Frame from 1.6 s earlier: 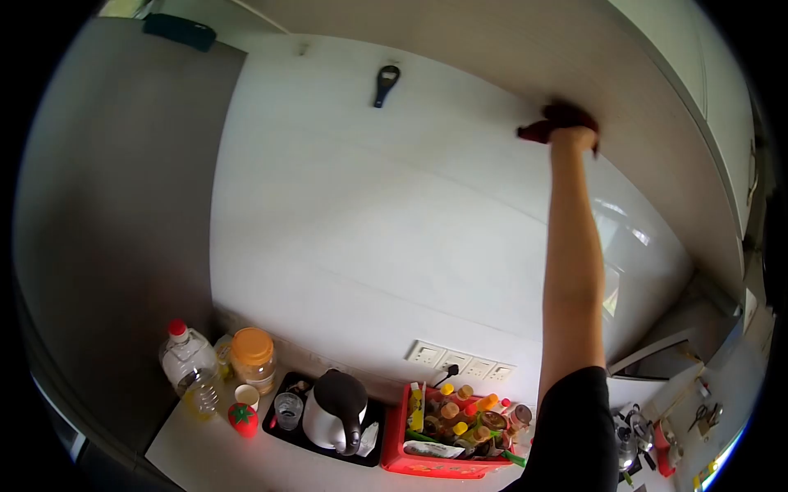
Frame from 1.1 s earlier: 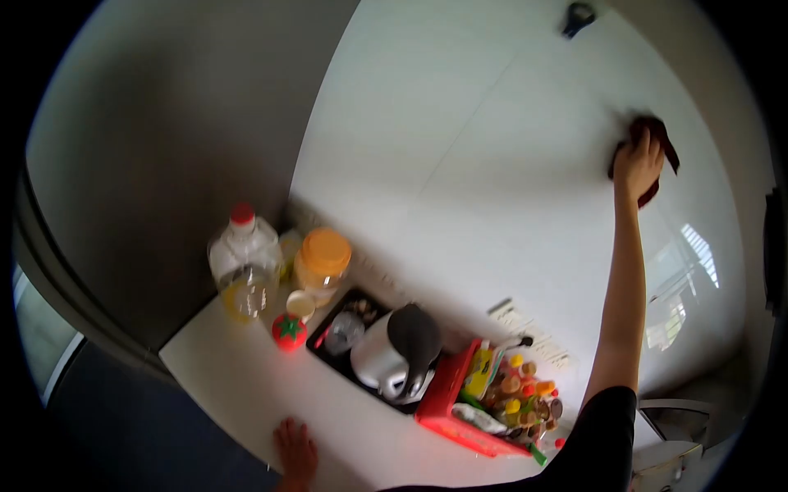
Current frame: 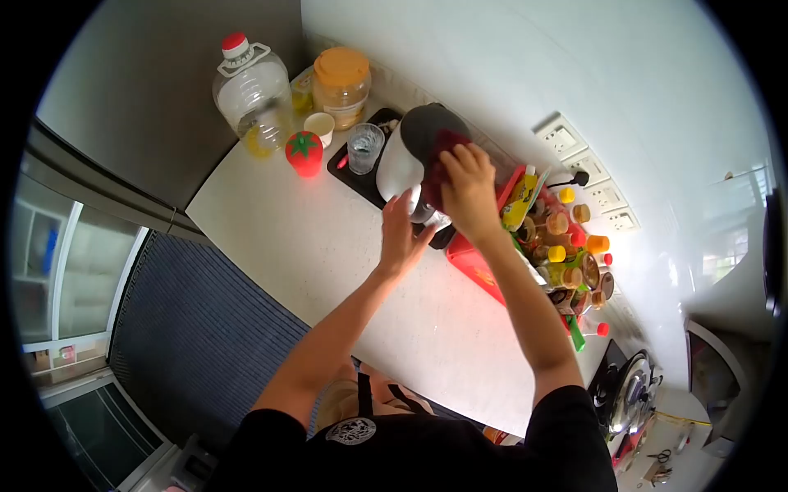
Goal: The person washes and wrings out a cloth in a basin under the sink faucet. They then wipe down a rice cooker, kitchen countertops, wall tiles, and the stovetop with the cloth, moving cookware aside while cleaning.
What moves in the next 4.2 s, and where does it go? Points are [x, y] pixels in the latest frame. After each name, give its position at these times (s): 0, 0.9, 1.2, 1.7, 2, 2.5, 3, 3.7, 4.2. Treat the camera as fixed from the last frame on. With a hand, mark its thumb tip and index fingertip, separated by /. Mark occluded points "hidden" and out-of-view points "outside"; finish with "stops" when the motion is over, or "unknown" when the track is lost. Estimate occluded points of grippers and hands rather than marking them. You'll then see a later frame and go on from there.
dark red cloth: [443, 162] [476, 149] [431, 109] [416, 117] [439, 322] [404, 273] [350, 224] [374, 253] [256, 193]
red tomato-shaped container: [304, 153] [304, 153] [304, 153] [304, 153] [304, 153] [304, 153] [304, 153] [270, 163] [182, 210]
left hand: [433, 225]/[412, 189] [433, 208]/[432, 188] [430, 196]/[429, 177] [419, 194]/[422, 175] [371, 199]/[375, 175] [268, 262]/[256, 221] [272, 246]/[260, 211] [278, 181]/[264, 150] [194, 227]/[177, 199]
right hand: [446, 183]/[441, 154] [474, 165]/[473, 144] [437, 137]/[427, 117] [422, 151]/[409, 135] [462, 317]/[466, 297] [393, 249]/[409, 237] [327, 204]/[331, 190] [372, 242]/[386, 229] [238, 189]/[240, 175]

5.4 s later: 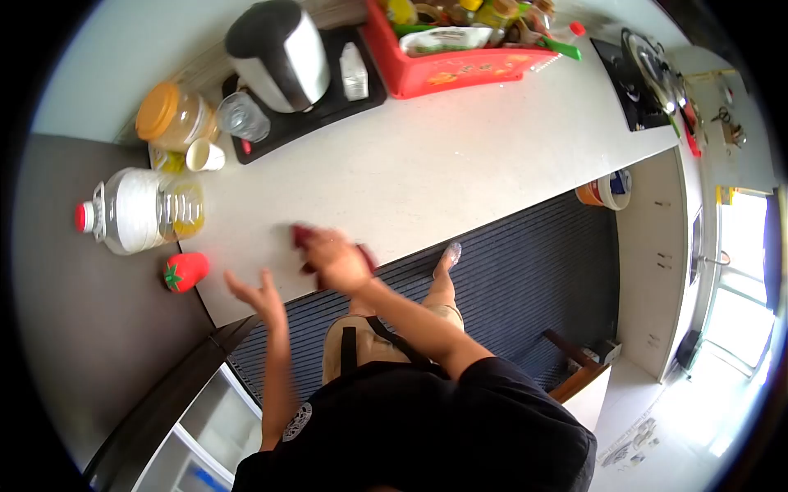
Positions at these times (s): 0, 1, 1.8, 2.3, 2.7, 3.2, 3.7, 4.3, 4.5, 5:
dark red cloth: [330, 255] [529, 173] [432, 231] [596, 163] [456, 163] [613, 120] [562, 100] [563, 61] [551, 38] [585, 44]
small clear bottle with red cap: [557, 44] [557, 44] [557, 44] [557, 44] [557, 44] [557, 44] [566, 44] [600, 61] [594, 55] [575, 15]
left hand: [262, 270]/[226, 271] [417, 226]/[402, 195] [387, 237]/[382, 227] [377, 241]/[370, 225] [443, 160]/[437, 137] [579, 82]/[572, 56] [586, 43]/[576, 32] [616, 61]/[606, 46] [609, 56]/[601, 41] [590, 17]/[581, 5]
right hand: [314, 270]/[308, 253] [529, 186]/[523, 169] [419, 254]/[406, 237] [583, 164]/[582, 151] [440, 172]/[431, 159] [607, 125]/[607, 115] [550, 97]/[544, 83] [555, 60]/[551, 46] [542, 35]/[538, 22] [578, 44]/[581, 37]

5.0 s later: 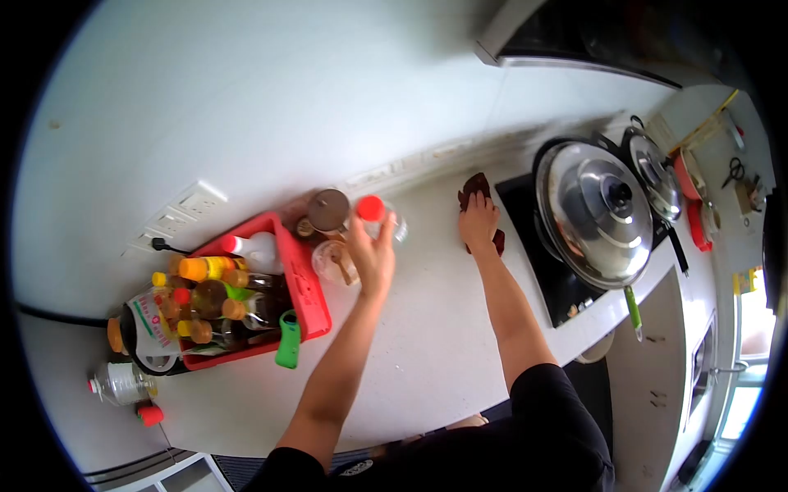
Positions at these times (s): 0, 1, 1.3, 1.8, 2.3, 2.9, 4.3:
dark red cloth: [479, 207] [441, 80] [273, 48] hidden outside [237, 65] outside
small clear bottle with red cap: [380, 219] [367, 208] stops
left hand: [393, 219]/[373, 202] [352, 364]/[332, 354] stops
right hand: [466, 212]/[474, 195] [449, 121]/[442, 86] [270, 87]/[250, 79] unknown

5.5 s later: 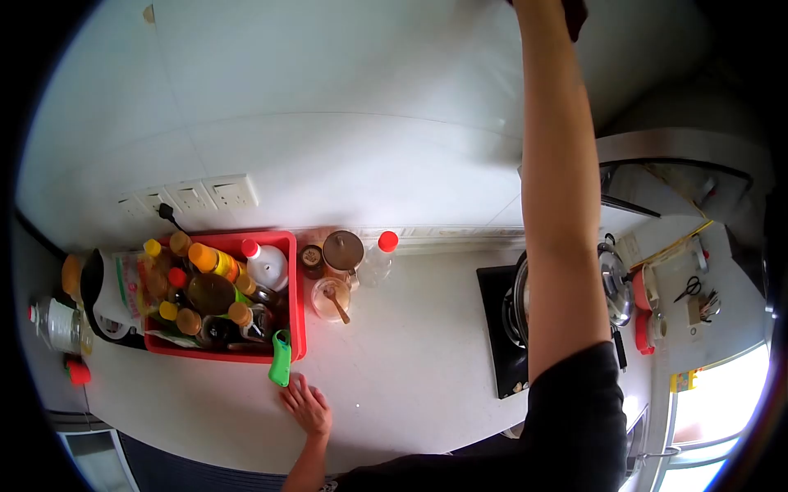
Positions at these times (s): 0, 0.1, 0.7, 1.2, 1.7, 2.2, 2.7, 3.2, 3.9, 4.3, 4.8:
dark red cloth: [551, 38] [550, 26] [478, 72] [366, 180] [433, 200] [445, 245] [452, 296] [419, 271] [460, 278] [477, 392] [415, 438]

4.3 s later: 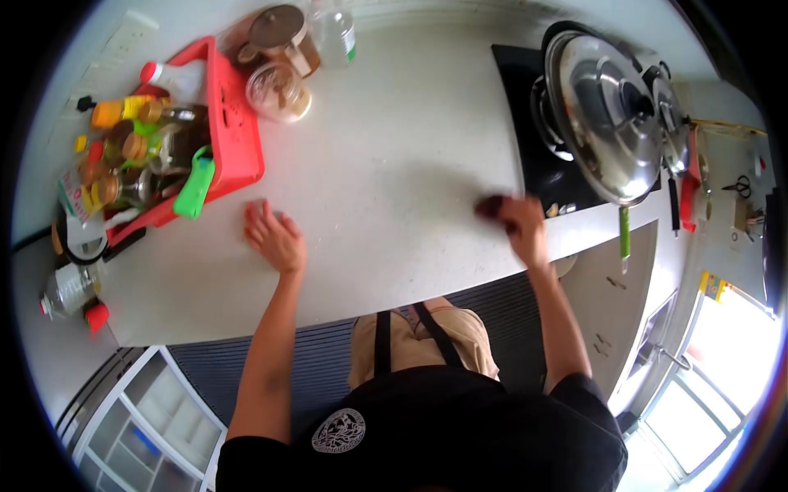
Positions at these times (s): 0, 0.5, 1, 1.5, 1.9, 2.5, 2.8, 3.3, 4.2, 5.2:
dark red cloth: [497, 209] [415, 272] [270, 328] [554, 239] [641, 256] [625, 198] [646, 204] [623, 175] [644, 192] [669, 217]
left hand: [282, 215]/[264, 201] [285, 296]/[280, 280] [264, 365]/[247, 356] [470, 279]/[460, 259] [505, 262]/[493, 235] [496, 266]/[492, 230] [495, 267]/[491, 229] [494, 268]/[490, 229] [552, 275]/[550, 251] [635, 232]/[643, 215]
right hand: [512, 219]/[503, 209] [431, 281]/[414, 277] [275, 348]/[263, 337] [553, 251]/[559, 236] [630, 261]/[642, 251] [628, 212]/[630, 204] [642, 212]/[650, 200] [619, 184]/[615, 173] [636, 207]/[639, 196] [665, 229]/[668, 223]

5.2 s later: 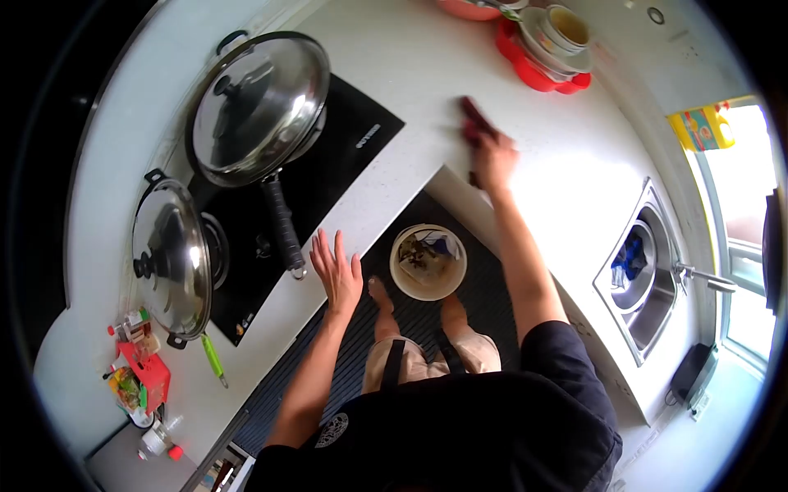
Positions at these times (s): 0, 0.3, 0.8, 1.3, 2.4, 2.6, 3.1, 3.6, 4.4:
dark red cloth: [478, 130] [640, 284] [365, 127] [508, 89] [343, 15] outside [407, 21] [544, 189] [543, 196]
left hand: [355, 257]/[337, 233] [387, 215]/[378, 191] [389, 210]/[381, 184] [389, 207]/[381, 183] [391, 209]/[383, 187] [393, 209]/[383, 189] [390, 207]/[378, 183] [385, 213]/[376, 196] [364, 428]/[363, 424]
right hand: [487, 153]/[485, 139] [633, 271]/[638, 266] [351, 143]/[343, 130] [512, 113]/[508, 97] [331, 20]/[330, 13] outside [400, 23]/[401, 15] [534, 197]/[548, 181] [539, 205]/[548, 192]

